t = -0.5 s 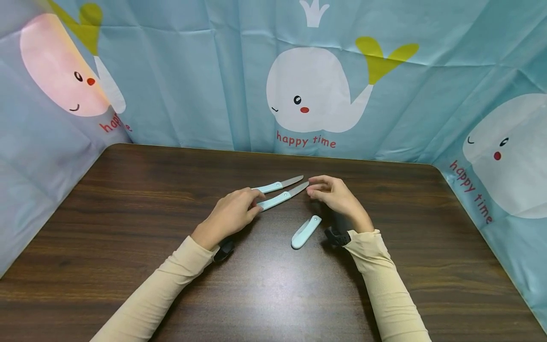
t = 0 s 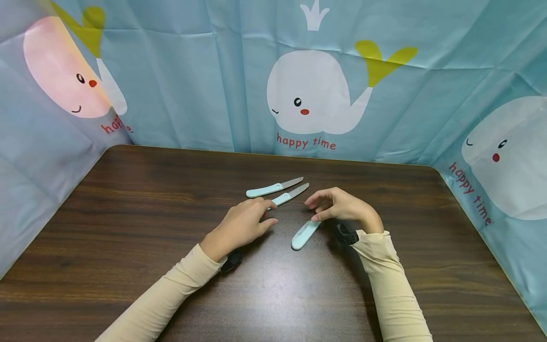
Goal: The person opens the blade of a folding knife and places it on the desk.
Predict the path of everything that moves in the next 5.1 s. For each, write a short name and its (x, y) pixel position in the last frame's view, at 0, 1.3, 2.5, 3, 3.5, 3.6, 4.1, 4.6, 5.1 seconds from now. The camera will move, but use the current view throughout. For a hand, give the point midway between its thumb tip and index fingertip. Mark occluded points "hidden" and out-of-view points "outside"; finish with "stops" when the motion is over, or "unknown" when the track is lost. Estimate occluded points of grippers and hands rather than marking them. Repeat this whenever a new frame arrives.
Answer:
light blue folding knife: (306, 233) (297, 232) (286, 204) (283, 204) (284, 203) (284, 203) (281, 205) (285, 210) (288, 207)
left hand: (272, 217) (277, 241) (271, 206) (270, 206) (270, 206) (269, 207) (265, 208) (269, 214) (267, 211)
right hand: (305, 213) (303, 230) (289, 204) (280, 203) (282, 198) (283, 196) (277, 200) (276, 205) (289, 192)

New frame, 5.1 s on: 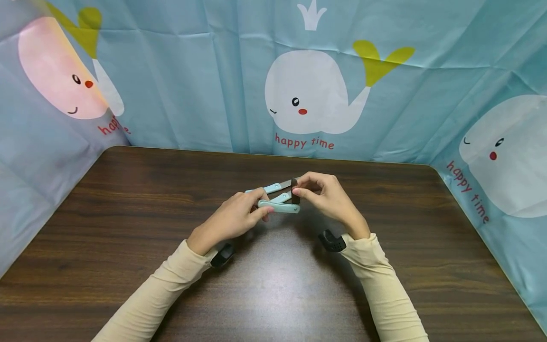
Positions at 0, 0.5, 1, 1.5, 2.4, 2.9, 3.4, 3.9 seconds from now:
light blue folding knife: (286, 207) (286, 212) (285, 213) (288, 212) (290, 189) (290, 183) (294, 192) (297, 204)
left hand: (266, 212) (265, 212) (272, 216) (272, 216) (268, 191) (265, 187) (268, 201) (270, 217)
right hand: (288, 192) (288, 197) (285, 202) (290, 198) (311, 181) (313, 182) (315, 184) (318, 192)

